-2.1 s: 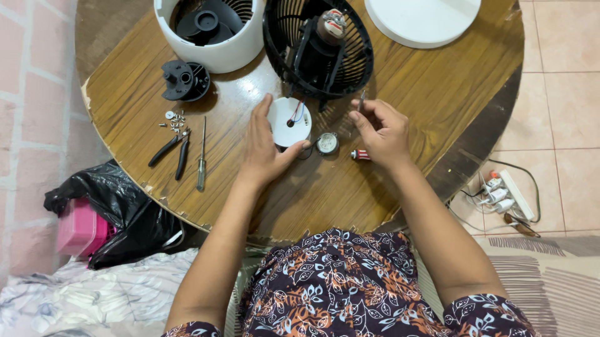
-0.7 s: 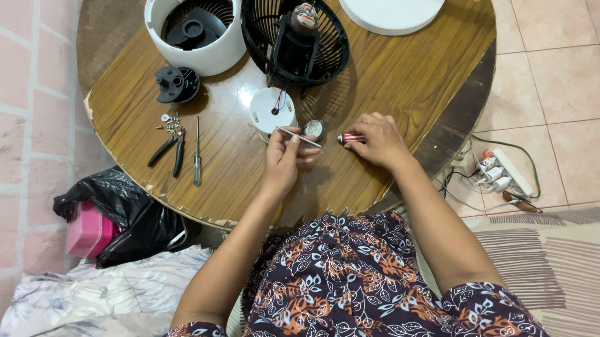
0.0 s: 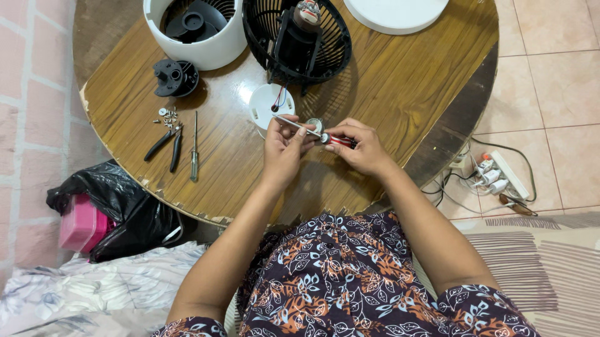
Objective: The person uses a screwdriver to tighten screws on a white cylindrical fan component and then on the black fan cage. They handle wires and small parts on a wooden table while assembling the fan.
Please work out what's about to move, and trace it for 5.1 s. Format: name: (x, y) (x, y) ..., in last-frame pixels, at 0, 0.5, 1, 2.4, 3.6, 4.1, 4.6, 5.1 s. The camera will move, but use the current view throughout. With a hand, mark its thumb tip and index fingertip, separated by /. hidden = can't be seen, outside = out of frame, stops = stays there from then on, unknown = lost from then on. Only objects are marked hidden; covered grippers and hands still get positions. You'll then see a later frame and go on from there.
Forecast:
screwdriver with flag-pattern handle: (337, 141) (334, 140) (333, 140) (389, 122) stops
metal screwdriver shaft: (299, 127) (302, 128) (305, 130) (357, 102) stops
white cylindrical fan component: (272, 109) (272, 109) (272, 109) (272, 109) (246, 100) (250, 102) stops
small round silver motor: (314, 125) (314, 125) (314, 125) (314, 125) (299, 138) (293, 140) (295, 141) (289, 134)
left hand: (301, 128)/(296, 117) (298, 124)/(306, 124) (307, 128)/(316, 125) (269, 140)/(229, 115) (262, 122)/(232, 100) (269, 125)/(233, 102) (270, 126)/(231, 101) (257, 131)/(217, 110)
right hand: (327, 148)/(327, 133) (330, 141)/(326, 134) (329, 139)/(327, 135) (333, 127)/(344, 105) (295, 153)/(301, 130) (290, 133)/(297, 122) (294, 124)/(299, 119) (280, 133)/(286, 130)

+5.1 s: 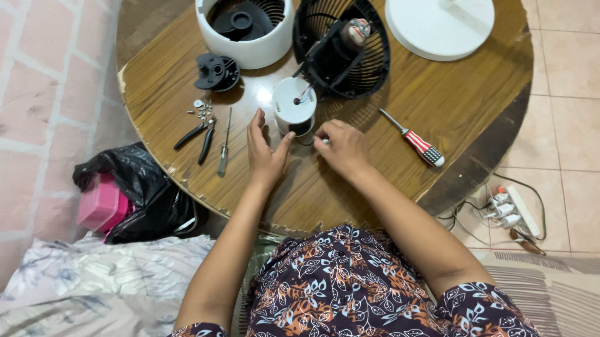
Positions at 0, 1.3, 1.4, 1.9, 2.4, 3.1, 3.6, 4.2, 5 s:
small round silver motor: (323, 141) (283, 171) stops
black fan cage with motor: (341, 48) (341, 48) (341, 48) (341, 48) (341, 48) (346, 49) (352, 64) (355, 81) (358, 95)
left hand: (293, 134)/(258, 108) (207, 135)/(182, 121) (207, 134)/(182, 121) (206, 139)/(184, 125) (251, 144)/(225, 123) (344, 159)/(345, 137) (310, 155)/(310, 139) (286, 163)/(289, 153) (387, 100)/(381, 56)
right hand: (316, 139)/(321, 137) (206, 106)/(209, 104) (208, 106)/(210, 104) (231, 120)/(233, 117) (337, 112)/(337, 107) (373, 110)/(364, 99) (382, 128)/(371, 113) (380, 136)/(376, 130) (381, 157)/(379, 151)

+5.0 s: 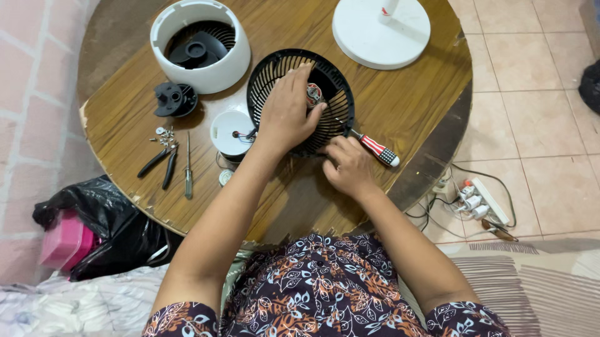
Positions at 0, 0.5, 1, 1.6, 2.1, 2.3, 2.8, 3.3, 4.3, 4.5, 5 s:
screwdriver with flag-pattern handle: (372, 146) (367, 145) (370, 149) (360, 144) (348, 145) (347, 147) (344, 141) (343, 138) (342, 133) (343, 133) (342, 140)
metal screwdriver shaft: (347, 127) (354, 136) (357, 134) (353, 115) (340, 115) (335, 116) (330, 113) (330, 108) (328, 102) (329, 103) (325, 110)
white cylindrical fan component: (232, 135) (232, 135) (232, 135) (232, 135) (232, 135) (232, 135) (238, 130) (224, 133) (215, 164) (215, 163) (206, 166)
black fan cage with motor: (301, 102) (300, 103) (300, 108) (300, 112) (302, 106) (302, 105) (287, 105) (287, 105) (287, 105) (287, 105) (287, 114)
left hand: (321, 104)/(308, 64) (321, 98)/(311, 81) (318, 107)/(310, 92) (321, 123)/(317, 99) (319, 117)/(314, 92) (319, 117)/(318, 86) (231, 121)/(222, 84) (241, 154)/(201, 111) (230, 181)/(218, 135) (238, 180)/(219, 129) (303, 114)/(283, 77)
right hand: (328, 159)/(326, 154) (372, 144)/(373, 130) (366, 151)/(373, 146) (357, 144)/(357, 142) (342, 144)/(343, 140) (324, 153)/(337, 141) (323, 145)/(335, 140) (323, 139)/(332, 134) (329, 139)/(332, 133) (331, 140)/(333, 134) (329, 147)/(335, 138)

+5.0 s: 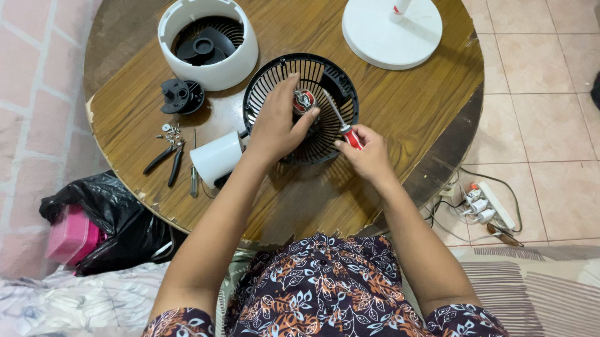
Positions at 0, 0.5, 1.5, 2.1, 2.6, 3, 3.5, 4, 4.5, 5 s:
screwdriver with flag-pattern handle: (351, 137) (347, 153) (343, 159) (338, 154) (348, 157) stops
metal screwdriver shaft: (334, 107) (327, 128) (323, 135) (321, 132) stops
left hand: (315, 109)/(296, 72) (311, 95)/(305, 89) (311, 98)/(306, 92) (312, 99)/(307, 94) (312, 98)/(306, 92) stops
right hand: (338, 144)/(345, 135) (348, 158)/(344, 138) (342, 158)/(334, 142) (337, 158)/(330, 135) (356, 160)/(345, 139) (355, 161)/(348, 148) (349, 163)/(351, 140) (355, 157)/(340, 148) (349, 163)/(346, 141) (355, 155)/(343, 147)

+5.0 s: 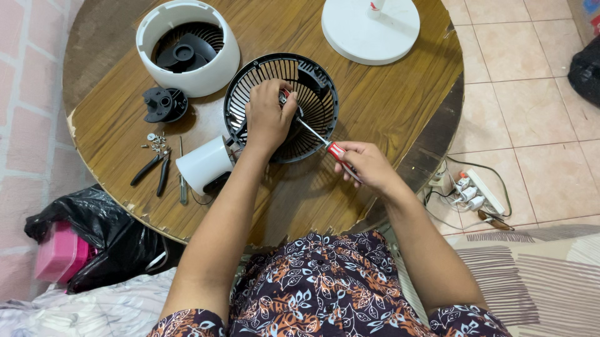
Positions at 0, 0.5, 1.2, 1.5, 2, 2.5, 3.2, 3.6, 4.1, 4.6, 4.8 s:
screwdriver with flag-pattern handle: (337, 152) (336, 145) (335, 143) (336, 145) (336, 143) (338, 141) stops
left hand: (295, 97)/(288, 89) (287, 93)/(280, 88) stops
right hand: (343, 153)/(331, 147) (335, 154)/(330, 131) (341, 152)/(330, 126) (336, 154)/(330, 125) (339, 154)/(333, 133) (345, 147)/(336, 131) (333, 151)/(336, 123) (344, 145)/(336, 136) (337, 151)/(341, 132) (346, 154)/(335, 133) (342, 151)/(342, 127)

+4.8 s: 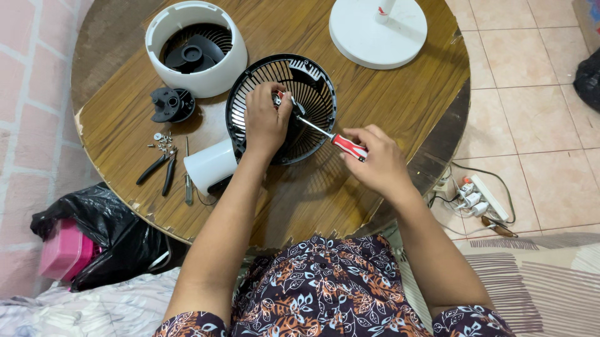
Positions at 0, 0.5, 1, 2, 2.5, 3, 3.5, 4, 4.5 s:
right hand: (346, 155)/(346, 131) (348, 156)/(342, 137) (355, 145)/(343, 139) (345, 148)/(344, 133) (349, 152)/(344, 135) (349, 156)/(336, 134) (348, 147)/(344, 132) (343, 154)/(342, 131) (343, 159)/(340, 140)

